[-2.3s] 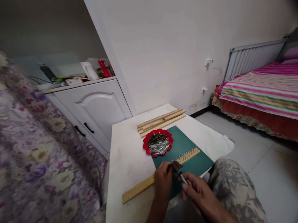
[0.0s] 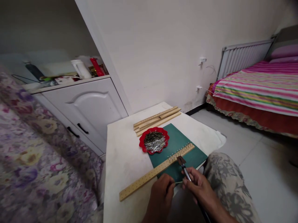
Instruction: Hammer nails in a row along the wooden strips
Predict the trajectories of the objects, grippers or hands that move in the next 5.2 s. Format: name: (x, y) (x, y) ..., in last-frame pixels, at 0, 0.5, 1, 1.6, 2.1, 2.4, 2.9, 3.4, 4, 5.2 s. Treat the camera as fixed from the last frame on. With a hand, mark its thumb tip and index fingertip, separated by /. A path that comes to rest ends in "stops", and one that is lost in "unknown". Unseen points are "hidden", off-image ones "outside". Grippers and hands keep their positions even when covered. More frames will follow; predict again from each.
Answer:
claw hammer: (188, 176) (187, 176) (188, 176) (178, 171) (173, 168) (180, 175) (182, 186) (183, 185) (183, 185) (190, 180)
metal nail: (177, 183) (177, 179) (165, 160) (166, 161) (165, 162) (167, 161) hidden hidden hidden hidden
metal nail: hidden hidden hidden hidden hidden hidden hidden hidden (151, 145) (180, 184)
left hand: (174, 185)/(175, 190) (173, 175)/(173, 178) (164, 159)/(166, 162) (165, 161)/(167, 162) (164, 163)/(166, 166) (165, 162)/(167, 163) (160, 160)/(162, 160) (150, 150)/(151, 151) (151, 149)/(152, 151) (180, 184)/(176, 185)
right hand: (182, 177)/(184, 176) (183, 178)/(183, 177) (183, 177)/(184, 177) (174, 171)/(174, 171) (169, 169)/(169, 171) (176, 177)/(176, 179) (179, 190)/(181, 195) (180, 191)/(180, 196) (181, 191)/(179, 196) (186, 183)/(186, 183)

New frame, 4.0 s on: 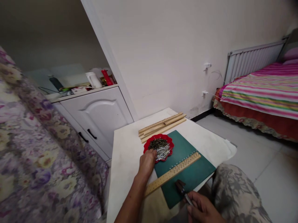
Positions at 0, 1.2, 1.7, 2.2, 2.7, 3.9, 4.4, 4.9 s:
claw hammer: (188, 199) (196, 193) (195, 193) (196, 192) (194, 190) (190, 197) (190, 195) (193, 195)
metal nail: (156, 152) (186, 198) (190, 202) (171, 173) (172, 172) hidden hidden hidden
left hand: (156, 156)/(157, 158) (186, 198)/(182, 198) (188, 204)/(192, 209) (171, 173)/(172, 174) (171, 173)/(173, 174) (162, 166)/(164, 166) (163, 156)/(163, 158) (161, 160)/(164, 162)
right hand: (186, 206)/(184, 211) (191, 197)/(192, 197) (192, 197)/(192, 198) (192, 195)/(193, 198) (189, 191)/(190, 192) (186, 199)/(189, 207) (187, 201)/(188, 206) (188, 200)/(189, 202)

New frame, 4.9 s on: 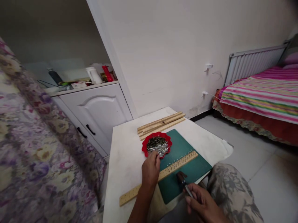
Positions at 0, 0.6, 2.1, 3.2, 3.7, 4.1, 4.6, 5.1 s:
claw hammer: (189, 191) (191, 188) (177, 180) (186, 196) (189, 170) (188, 164) (188, 167) (190, 167)
wooden strip studded with nails: (161, 175) (161, 175) (161, 175) (165, 171) (169, 167) stops
metal nail: (159, 154) (183, 192) (166, 170) hidden hidden hidden hidden hidden
metal nail: hidden hidden hidden hidden hidden hidden (154, 148) (180, 171)
left hand: (159, 158)/(161, 159) (181, 195)/(183, 199) (164, 170)/(167, 171) (165, 174)/(166, 169) (157, 163)/(159, 161) (153, 153)/(156, 155) (153, 153)/(156, 154) (177, 168)/(175, 169)
right hand: (184, 196)/(185, 198) (186, 191)/(188, 193) (172, 182)/(173, 182) (181, 203)/(183, 205) (187, 171)/(185, 175) (187, 165)/(184, 166) (188, 168)/(185, 169) (186, 169)/(185, 167)

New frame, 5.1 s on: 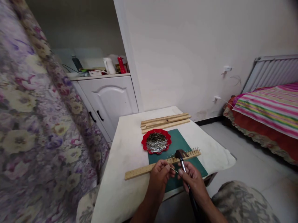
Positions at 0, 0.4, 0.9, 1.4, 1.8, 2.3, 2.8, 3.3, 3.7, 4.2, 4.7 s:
claw hammer: (184, 168) (183, 171) (189, 169) (188, 169) (183, 169) (177, 172) (181, 170) (181, 170) (180, 169) (182, 169) (185, 168)
metal nail: (173, 170) (176, 178) (166, 160) (168, 160) (169, 160) (167, 162) (165, 160) hidden hidden hidden hidden
metal nail: hidden hidden hidden hidden hidden hidden hidden hidden hidden (161, 151) (177, 174)
left hand: (171, 166)/(169, 167) (175, 179)/(176, 181) (165, 162)/(166, 164) (167, 161)/(169, 163) (167, 163)/(170, 164) (168, 163)/(169, 168) (164, 161)/(166, 162) (151, 150)/(153, 151) (153, 149)/(154, 150) (161, 152)/(161, 153) (174, 170)/(171, 170)
right hand: (179, 169)/(179, 167) (177, 172)/(179, 170) (185, 169)/(185, 168) (184, 170)/(184, 168) (182, 169)/(179, 170) (174, 172)/(172, 172) (179, 171)/(177, 171) (179, 171)/(178, 171) (179, 171)/(178, 171) (179, 170)/(178, 169) (180, 170)/(181, 167)

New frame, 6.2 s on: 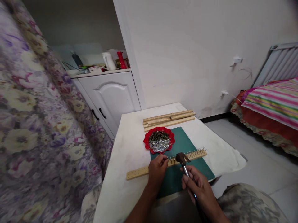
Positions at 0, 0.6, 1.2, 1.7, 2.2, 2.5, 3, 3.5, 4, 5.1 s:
claw hammer: (186, 172) (176, 169) (191, 168) (192, 168) (180, 169) (176, 169) (188, 167) (192, 168) stops
left hand: (168, 160)/(169, 161) (167, 162)/(170, 162) (164, 167)/(165, 161) (167, 162)/(169, 161) (168, 161)/(170, 162) (167, 162)/(169, 164) (165, 167)/(166, 162) (167, 165)/(169, 161) (159, 147)/(160, 148) (179, 177)/(182, 180)
right hand: (183, 173)/(182, 172) (172, 170)/(171, 170) (188, 169)/(186, 166) (190, 170)/(188, 167) (178, 171)/(177, 170) (172, 170)/(172, 171) (185, 168)/(184, 166) (189, 170)/(187, 167) (189, 170)/(187, 168) (184, 171)/(184, 168)

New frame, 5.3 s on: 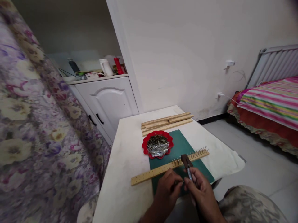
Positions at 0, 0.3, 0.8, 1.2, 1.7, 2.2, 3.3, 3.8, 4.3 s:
claw hammer: (190, 175) (192, 174) (192, 173) (192, 174) (189, 174) (181, 176) (192, 172) (190, 172) (190, 173)
metal nail: (183, 181) (183, 180) (170, 163) (171, 164) (173, 164) (171, 165) hidden hidden hidden
left hand: (181, 183)/(182, 187) (182, 183)/(181, 183) (169, 165)/(171, 167) (170, 166)/(172, 168) (173, 165)/(175, 167) (171, 166)/(173, 171) (155, 155)/(158, 156) (155, 153)/(156, 155) (154, 152)/(155, 153)
right hand: (184, 176)/(185, 174) (186, 175)/(186, 172) (188, 175)/(188, 173) (187, 174)/(187, 173) (188, 175)/(185, 175) (180, 177)/(178, 178) (191, 173)/(187, 172) (189, 173)/(186, 173) (188, 174)/(186, 174)

